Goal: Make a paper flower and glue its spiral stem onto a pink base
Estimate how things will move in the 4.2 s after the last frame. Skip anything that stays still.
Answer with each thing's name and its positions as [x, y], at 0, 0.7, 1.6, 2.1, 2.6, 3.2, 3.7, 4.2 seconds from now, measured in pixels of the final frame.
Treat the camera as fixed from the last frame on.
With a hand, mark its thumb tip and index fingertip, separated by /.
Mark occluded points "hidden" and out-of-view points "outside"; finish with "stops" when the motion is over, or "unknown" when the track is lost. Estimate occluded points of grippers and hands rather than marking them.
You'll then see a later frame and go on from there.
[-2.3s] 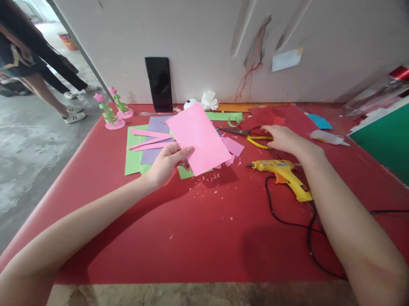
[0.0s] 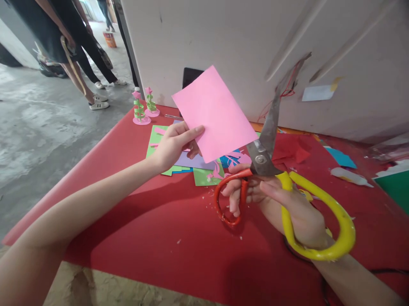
pink paper sheet: [214, 114] [215, 106] [220, 111] [219, 113] [220, 114] [220, 114] [221, 109] [199, 101]
scissors with red and yellow handles: [272, 177] [279, 187] [274, 189] [272, 185] [268, 185] [274, 184] [271, 187] [257, 190]
left hand: [207, 126]/[197, 143] [208, 122]/[197, 141] [215, 132]/[201, 147] [210, 128]/[197, 142] [214, 130]/[202, 133] [214, 132]/[199, 140] [208, 132]/[191, 137] [185, 112]/[184, 105]
right hand: [259, 180]/[239, 193] [262, 188]/[245, 198] [254, 179]/[234, 194] [248, 186]/[235, 188] [244, 185]/[227, 184] [249, 182]/[232, 184] [253, 182]/[231, 184] [236, 189]/[237, 214]

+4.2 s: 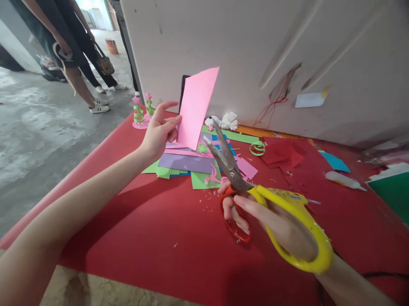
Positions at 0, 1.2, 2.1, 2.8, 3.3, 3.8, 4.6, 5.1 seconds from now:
pink paper sheet: [196, 107] [222, 158] [185, 116] [189, 118] [199, 125] [199, 119] [202, 123] [204, 125]
scissors with red and yellow handles: [251, 192] [275, 163] [258, 177] [255, 179] [258, 179] [261, 183] [257, 183] [255, 185]
left hand: [183, 117]/[182, 111] [216, 151]/[204, 161] [186, 119]/[183, 126] [190, 121]/[185, 132] [207, 139]/[197, 148] [210, 136]/[199, 150] [208, 144]/[203, 149] [210, 147]/[202, 158]
right hand: [231, 192]/[232, 216] [241, 170]/[246, 163] [248, 187]/[224, 174] [244, 184]/[233, 206] [251, 177]/[223, 185] [251, 182]/[230, 189] [240, 181]/[225, 191] [243, 177]/[234, 198]

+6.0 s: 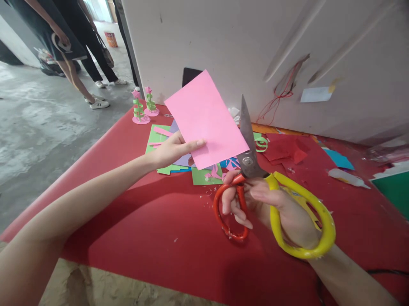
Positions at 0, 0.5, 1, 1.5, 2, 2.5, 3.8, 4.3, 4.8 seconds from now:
pink paper sheet: [207, 121] [201, 107] [209, 120] [208, 119] [210, 121] [211, 129] [244, 110] [222, 133] [227, 165]
pink paper sheet: hidden hidden hidden hidden hidden hidden [207, 146] [182, 142] [187, 141]
scissors with red and yellow handles: [258, 179] [256, 183] [260, 182] [261, 181] [259, 182] [326, 137] [269, 157] stops
left hand: [205, 141]/[197, 157] [201, 128]/[190, 154] [215, 149]/[193, 163] [215, 151]/[194, 162] [216, 153]/[196, 164] [217, 153]/[198, 169] [202, 159]/[206, 140] [184, 126]/[189, 126] [222, 179]/[234, 149]
right hand: [243, 189]/[237, 204] [237, 191]/[224, 188] [239, 182]/[227, 186] [243, 173]/[230, 191] [242, 173]/[239, 200] [301, 134]/[291, 147] [258, 136]/[255, 146] [250, 149]/[247, 158] [237, 155]/[246, 165]

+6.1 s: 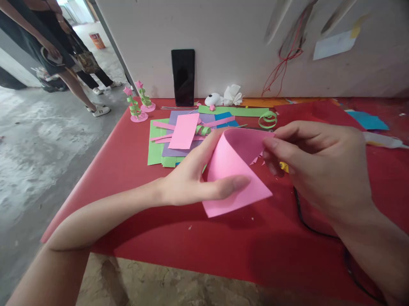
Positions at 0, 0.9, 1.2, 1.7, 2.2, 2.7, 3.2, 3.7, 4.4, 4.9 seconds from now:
pink paper sheet: [235, 167] [224, 166] [224, 167] [225, 167] [242, 161] [246, 149] [230, 180] [233, 204] [234, 203] [234, 210]
left hand: [253, 177]/[251, 139] [249, 159]/[230, 160] [248, 160]/[232, 162] [253, 160]/[227, 160] [245, 150]/[216, 160] [236, 138]/[219, 160] [228, 167]/[197, 169] [234, 189]/[203, 183] [235, 186]/[203, 182] [241, 185]/[217, 189]
right hand: [263, 142]/[264, 152] [252, 161]/[253, 168] [251, 162]/[252, 167] [245, 160]/[250, 171] [258, 143]/[267, 150] [265, 132]/[276, 139] [238, 170]/[244, 171] [224, 182]/[242, 195] [239, 175]/[269, 194] [237, 176]/[261, 190]

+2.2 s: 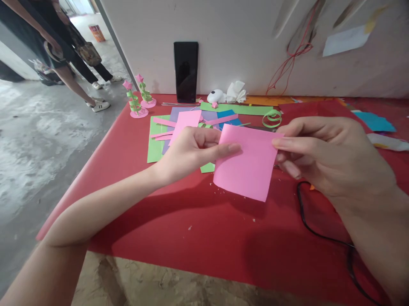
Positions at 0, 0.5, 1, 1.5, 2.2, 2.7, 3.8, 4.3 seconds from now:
pink paper sheet: [247, 162] [252, 149] [233, 181] [236, 206] [237, 205] [237, 212] [260, 191] [239, 133]
left hand: [252, 150]/[219, 160] [241, 136]/[222, 159] [231, 167]/[199, 168] [237, 190]/[205, 184] [239, 188]/[205, 183] [244, 187]/[219, 190] [240, 191]/[191, 165] [222, 130]/[223, 174]
right hand: [264, 142]/[275, 150] [272, 131]/[284, 139] [242, 171]/[248, 172] [227, 183]/[245, 196] [243, 176]/[274, 196] [241, 177]/[266, 192] [262, 161]/[292, 177] [263, 149]/[259, 135]

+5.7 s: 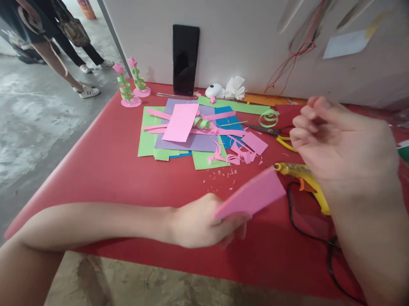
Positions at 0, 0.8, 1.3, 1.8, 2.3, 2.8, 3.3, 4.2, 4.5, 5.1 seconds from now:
pink paper sheet: [252, 195] [214, 136] [223, 145] [238, 163] [217, 132] [224, 141] [232, 144] [227, 124] [225, 129] [236, 151]
left hand: [252, 210]/[237, 235] [231, 150]/[230, 178] [232, 163]/[226, 187] [239, 186]/[231, 212] [228, 148]/[224, 178] [234, 162]/[225, 190] [239, 168]/[232, 193] [233, 151]/[224, 174] [233, 155]/[223, 179] [239, 177]/[225, 203]
right hand: [298, 102]/[305, 112] [227, 155]/[226, 157] [238, 147]/[244, 144] [267, 115]/[272, 121] [227, 159]/[230, 156] [237, 148]/[249, 147] [258, 119]/[261, 126] [233, 153]/[238, 160] [232, 155]/[241, 164] [282, 110]/[287, 113]

